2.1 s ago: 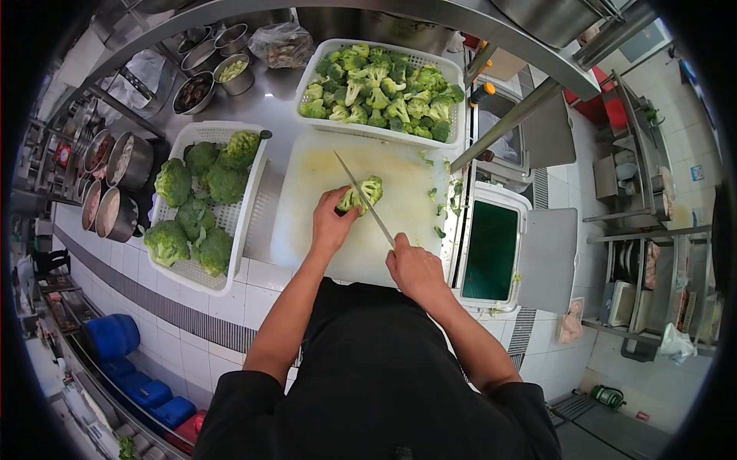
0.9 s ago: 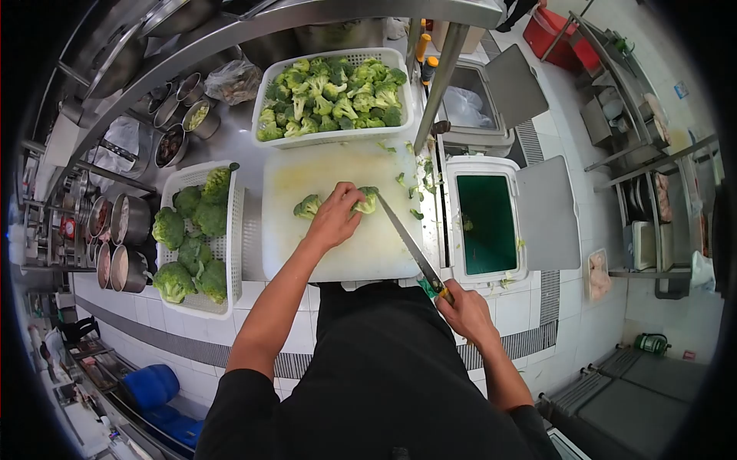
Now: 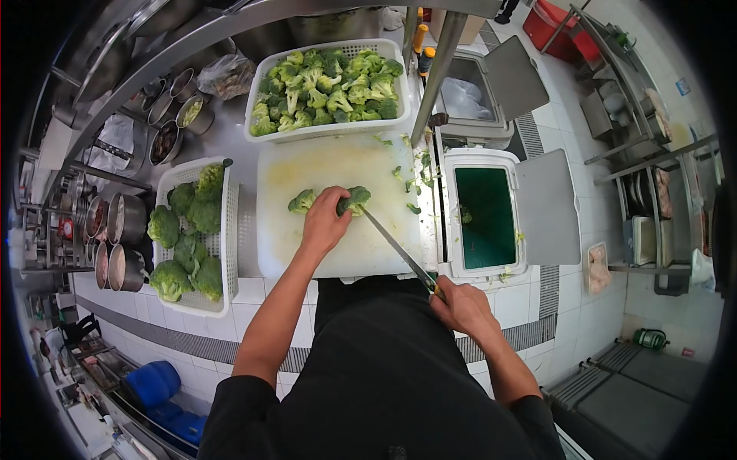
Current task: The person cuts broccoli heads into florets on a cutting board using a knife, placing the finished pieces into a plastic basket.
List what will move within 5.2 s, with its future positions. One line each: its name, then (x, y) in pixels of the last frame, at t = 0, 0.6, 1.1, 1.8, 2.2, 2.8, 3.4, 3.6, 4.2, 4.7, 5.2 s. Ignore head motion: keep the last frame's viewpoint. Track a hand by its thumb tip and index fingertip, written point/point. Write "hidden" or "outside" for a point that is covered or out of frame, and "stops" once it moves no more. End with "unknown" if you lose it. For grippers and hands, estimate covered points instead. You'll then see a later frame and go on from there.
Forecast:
long knife with yellow handle: (404, 254) (393, 240) (403, 259) (389, 247) (393, 260) (360, 252) (388, 261) (413, 244) (430, 233) (441, 228) (428, 243)
small broccoli crown piece: (354, 200) (357, 201) (369, 197) (369, 197) (369, 197) (369, 197) (369, 197) (369, 197) (369, 197) (376, 190) (300, 57)
broccoli floret: (302, 201) (302, 201) (302, 201) (302, 201) (305, 203) (300, 216) (300, 225) (318, 215) (297, 138) hidden hidden
broccoli floret: hidden hidden (342, 211) (327, 230) (330, 229) (330, 229) (330, 229) (330, 229) hidden hidden hidden
left hand: (348, 212)/(345, 195) (345, 216)/(346, 196) (341, 224)/(339, 203) (334, 237)/(336, 219) (300, 209)/(302, 189) (295, 224)/(299, 200) (298, 237)/(302, 204) (322, 230)/(325, 202) (301, 156)/(295, 133) (373, 216)/(386, 192) (317, 58)/(308, 39)
right hand: (434, 299)/(443, 292) (416, 268)/(427, 266) (436, 298)/(447, 293) (423, 277)/(432, 271) (428, 295)/(438, 289) (390, 277)/(398, 269) (426, 294)/(437, 286) (445, 292)/(459, 288) (451, 281)/(462, 284) (458, 277)/(466, 281) (446, 282)/(455, 282)

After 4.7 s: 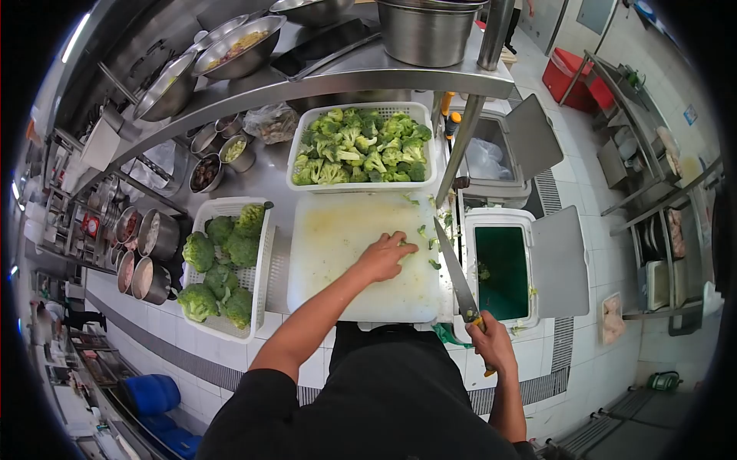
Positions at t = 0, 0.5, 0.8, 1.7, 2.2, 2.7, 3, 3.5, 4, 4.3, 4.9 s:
long knife with yellow handle: (458, 282) (446, 295) (363, 314) (432, 273) (420, 276) (424, 280) (416, 267) (384, 259) (371, 253) (372, 247) (368, 220)
small broccoli crown piece: (402, 245) (343, 119) hidden hidden hidden hidden hidden hidden hidden hidden hidden
whole broccoli head: (198, 302) (198, 302) (198, 302) (198, 302) (198, 302) (198, 302) (201, 300) (313, 271) (350, 269) (349, 265) (349, 263)
left hand: (398, 268)/(411, 248) (359, 124)/(352, 104) (343, 177)/(343, 172) (316, 268)/(315, 258) (215, 234)/(216, 230) (190, 243)/(189, 234) (201, 307)/(191, 284) (293, 262)/(298, 259) (346, 282)/(340, 261) (350, 279)/(340, 265) (352, 278)/(339, 264)
right hand: (470, 326)/(477, 330) (459, 330)/(468, 331) (392, 336)/(399, 327) (442, 313)/(449, 311) (432, 311)/(439, 309) (434, 315)/(440, 315) (430, 302)/(436, 299) (407, 308)/(413, 295) (391, 296)/(397, 284) (389, 290)/(396, 280) (379, 264)/(385, 257)

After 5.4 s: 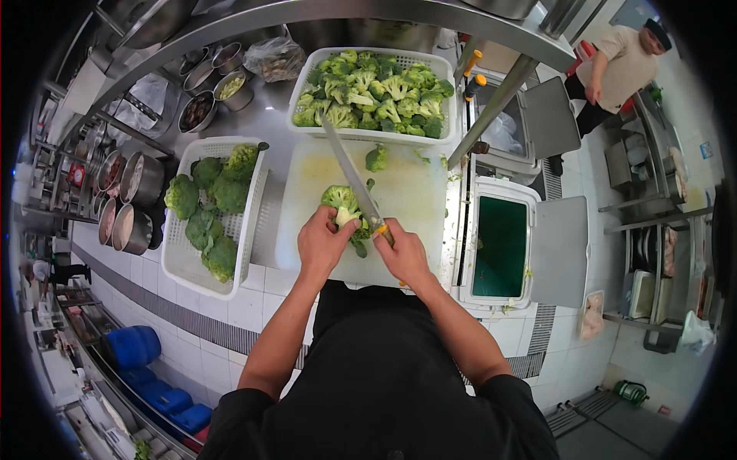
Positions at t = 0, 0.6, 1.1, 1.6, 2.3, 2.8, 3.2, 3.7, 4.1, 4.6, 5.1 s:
long knife with yellow handle: (359, 189) (374, 178) (372, 182) (389, 175) (364, 186) (352, 195) (386, 178) (347, 175) (354, 166) (374, 165) (370, 252)
whole broccoli head: (346, 213) (355, 209) (371, 223) (365, 221) (358, 219) (353, 221) (343, 216) (345, 214) (346, 213) (342, 217) (339, 222)
left hand: (354, 223)/(334, 218) (358, 228)/(345, 212) (370, 251)/(373, 234) (365, 233)/(355, 222) (355, 239)/(348, 222) (349, 225)/(336, 226) (335, 222)/(326, 221) (338, 241)/(346, 225) (340, 242)/(347, 226) (335, 247)/(332, 234) (341, 245)/(321, 221)
right hand: (380, 234)/(386, 224) (385, 232)/(390, 223) (393, 239)/(399, 229) (395, 216)/(391, 219) (382, 227)/(388, 220) (371, 242)/(379, 231) (393, 217)/(393, 218) (370, 229)/(376, 216) (369, 217)/(377, 212) (381, 208)/(388, 207) (407, 294)/(417, 283)

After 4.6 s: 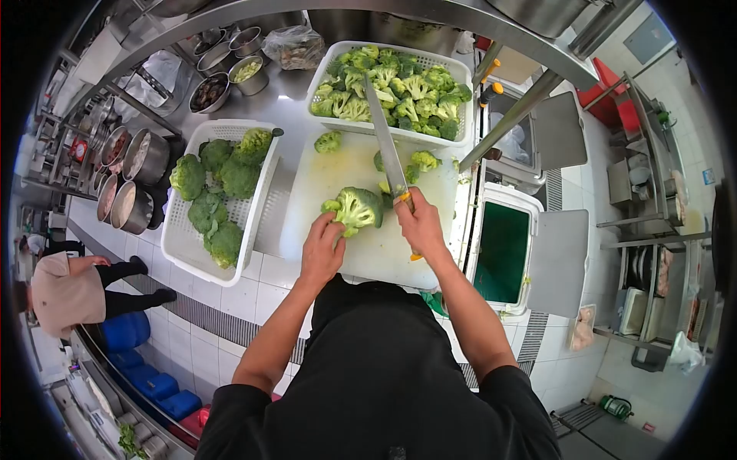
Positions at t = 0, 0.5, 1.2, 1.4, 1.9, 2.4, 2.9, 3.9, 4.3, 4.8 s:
long knife with yellow handle: (390, 161) (382, 246) (353, 213) (348, 212) (415, 229) (517, 274) (442, 257) (434, 269) (439, 273) (449, 270)
broccoli stalk: hidden hidden hidden (332, 208) (308, 212) (492, 248) stops
broccoli floret: (395, 200) (395, 200) (395, 200) (395, 200) (395, 200) (404, 199) (414, 216) (410, 211) (414, 213) hidden
left hand: (344, 240)/(343, 226) (350, 238)/(332, 212) (341, 220)/(326, 208) (340, 224)/(327, 212) (319, 232)/(306, 221) (395, 204)/(394, 190) (406, 220)/(409, 208) (402, 219)/(411, 202) (404, 214)/(422, 198) (382, 158)/(382, 145)
right hand: (395, 204)/(401, 203) (416, 291)/(426, 281) (381, 244)/(385, 240) (379, 241)/(380, 232) (423, 275)/(431, 269) (499, 290)/(495, 295) (447, 299)/(457, 297) (443, 313)/(453, 310) (456, 315)/(466, 310) (460, 316)/(467, 316)

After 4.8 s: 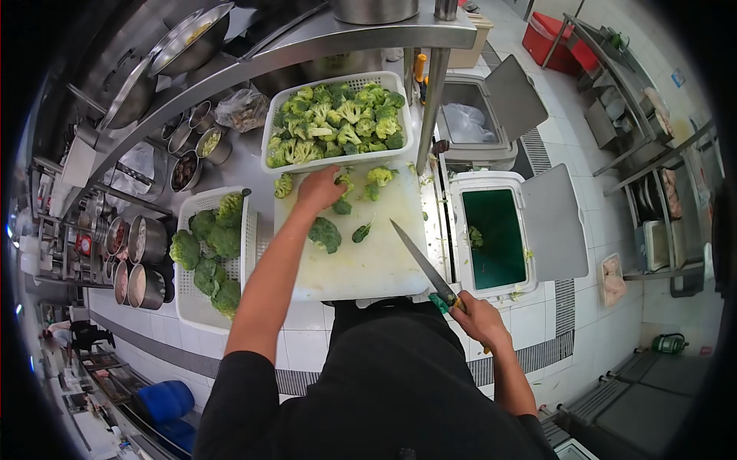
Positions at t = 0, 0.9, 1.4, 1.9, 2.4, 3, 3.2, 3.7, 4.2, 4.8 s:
long knife with yellow handle: (428, 270) (425, 270) (426, 264) (423, 266) (383, 259) (363, 243) (365, 245) (364, 236) (388, 258) (399, 262)
broccoli floret: (343, 183) (385, 222) (386, 222) hidden hidden hidden hidden hidden hidden hidden
broccoli floret: (283, 185) (283, 185) (283, 185) (283, 185) (316, 197) (318, 203) (319, 203) (320, 205) (330, 197) (271, 118)
left hand: (338, 187)/(337, 175) (379, 222)/(386, 214) (381, 223)/(389, 214) (277, 176)/(271, 170) (312, 205)/(310, 193) (313, 210)/(309, 199) (313, 210)/(309, 200) (314, 214)/(315, 201) (328, 209)/(338, 176) (279, 130)/(277, 107)
right hand: (451, 310)/(461, 308) (453, 313)/(463, 307) (452, 302)/(461, 293) (449, 305)/(459, 297) (414, 290)/(424, 284) (394, 273)/(404, 267) (396, 274)/(406, 269) (394, 261)/(403, 255) (419, 288)/(428, 282) (427, 298)/(437, 294)

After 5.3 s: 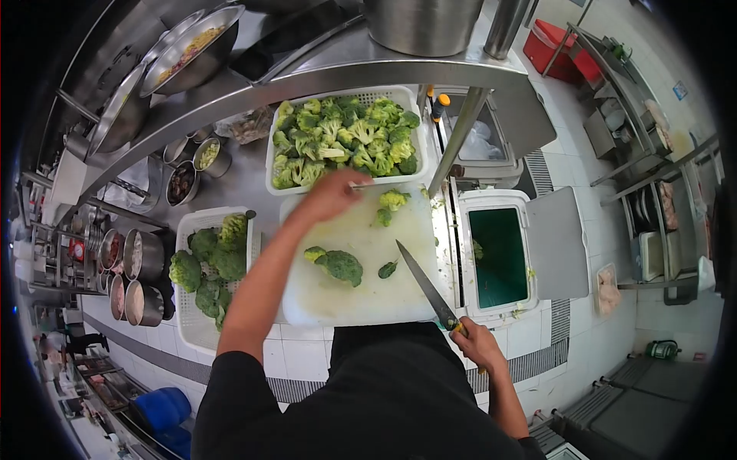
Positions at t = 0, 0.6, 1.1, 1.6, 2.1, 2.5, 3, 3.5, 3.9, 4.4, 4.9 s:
long knife with yellow handle: (432, 293) (442, 297) (427, 277) (429, 288) (360, 328) (444, 280) (401, 306) (388, 293) (354, 258) (394, 307) (384, 296)
whole broccoli head: (342, 267) (342, 267) (339, 232) (329, 221) (339, 203) (352, 257) (354, 262) (356, 262) (355, 261) (325, 264) (324, 264)
broccoli floret: (393, 201) (357, 130) hidden hidden hidden hidden hidden hidden hidden hidden hidden
left hand: (353, 191)/(364, 172) (356, 148)/(360, 115) (340, 254)/(348, 228) (295, 229)/(285, 210) (341, 216)/(323, 190) (349, 273)/(333, 245) (355, 277)/(339, 254) (360, 278)/(342, 255) (351, 280)/(335, 253) (322, 281)/(316, 253) (320, 280)/(318, 254)
right hand: (452, 333)/(458, 327) (462, 337)/(468, 334) (448, 319)/(458, 313) (447, 329)/(456, 324) (394, 345)/(401, 335) (454, 321)/(465, 318) (430, 345)/(437, 332) (417, 331)/(429, 325) (379, 291)/(388, 286) (435, 341)/(443, 333) (423, 315)/(427, 310)

